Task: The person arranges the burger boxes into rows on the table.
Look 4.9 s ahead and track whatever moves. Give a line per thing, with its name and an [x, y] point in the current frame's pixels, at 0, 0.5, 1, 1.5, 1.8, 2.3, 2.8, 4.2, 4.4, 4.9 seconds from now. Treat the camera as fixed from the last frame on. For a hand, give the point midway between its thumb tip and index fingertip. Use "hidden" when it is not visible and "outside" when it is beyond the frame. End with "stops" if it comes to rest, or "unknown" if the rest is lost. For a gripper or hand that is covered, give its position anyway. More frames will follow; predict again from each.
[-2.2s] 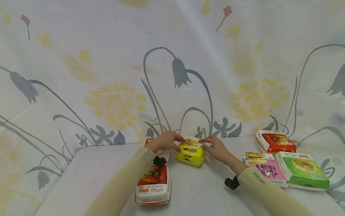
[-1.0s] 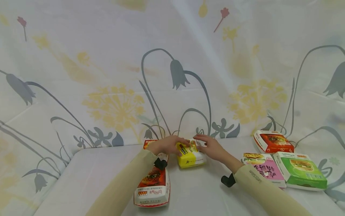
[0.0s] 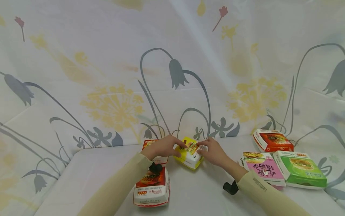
pink burger box: [262, 169] [262, 169] [262, 169] [262, 169] [262, 169] [262, 169] [262, 169] [259, 171] [254, 172] [238, 176]
right hand: [199, 148] [199, 152] [196, 151] [196, 150] [196, 150] [202, 147] [219, 141] [254, 158] [250, 159] [235, 163]

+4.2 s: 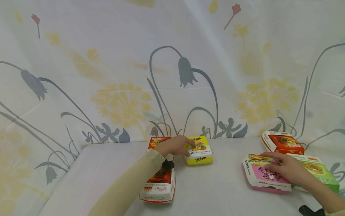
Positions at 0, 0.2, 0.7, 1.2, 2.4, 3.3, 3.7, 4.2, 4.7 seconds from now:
pink burger box: [267, 173] [262, 174] [246, 177] [232, 179] [213, 185] [212, 184] [209, 184] stops
left hand: [195, 151] [195, 151] [196, 151] [196, 150] [196, 148] [196, 176] [194, 178] [197, 179] [201, 177]
right hand: [262, 160] [258, 161] [242, 164] [229, 166] [216, 165] [216, 168] [215, 169] [214, 169] [215, 172]

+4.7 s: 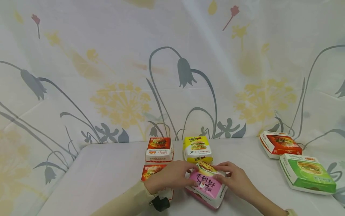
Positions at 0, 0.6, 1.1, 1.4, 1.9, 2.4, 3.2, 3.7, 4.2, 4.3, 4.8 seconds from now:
left hand: [200, 177] [201, 176] [203, 178] [204, 178] [200, 175] [199, 185] [203, 185] [206, 187] [205, 186] [205, 186] [209, 189]
right hand: [213, 172] [217, 175] [215, 171] [209, 169] [211, 174] [213, 177] [214, 180] [214, 181] [214, 184] stops

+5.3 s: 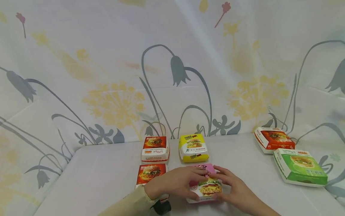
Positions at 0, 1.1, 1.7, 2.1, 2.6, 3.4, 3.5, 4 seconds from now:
red and white burger box: [274, 140] [274, 140] [274, 140] [271, 140] [267, 141] [245, 144] [243, 145] [235, 146]
right hand: [209, 183] [266, 129] [281, 126] unknown

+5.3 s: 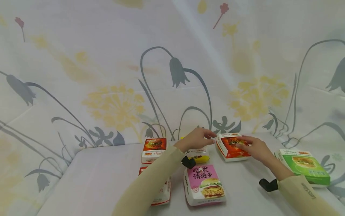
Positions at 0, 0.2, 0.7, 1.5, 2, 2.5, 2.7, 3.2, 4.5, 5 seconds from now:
left hand: [217, 139] [221, 138] [228, 145] [225, 144] [228, 145] stops

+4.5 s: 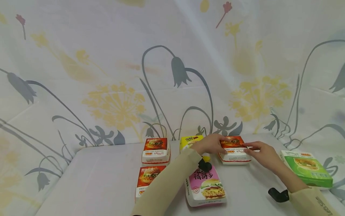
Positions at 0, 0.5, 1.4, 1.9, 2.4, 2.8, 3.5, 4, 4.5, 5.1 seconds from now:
green burger box: [306, 169] [306, 169] [306, 169] [306, 169] [303, 170] [293, 172] [270, 179] [259, 182] [255, 182] [255, 183]
right hand: [244, 148] [244, 145] [260, 143] [295, 142] [298, 152] [289, 154] [267, 161] [255, 164] [251, 165] [251, 165]

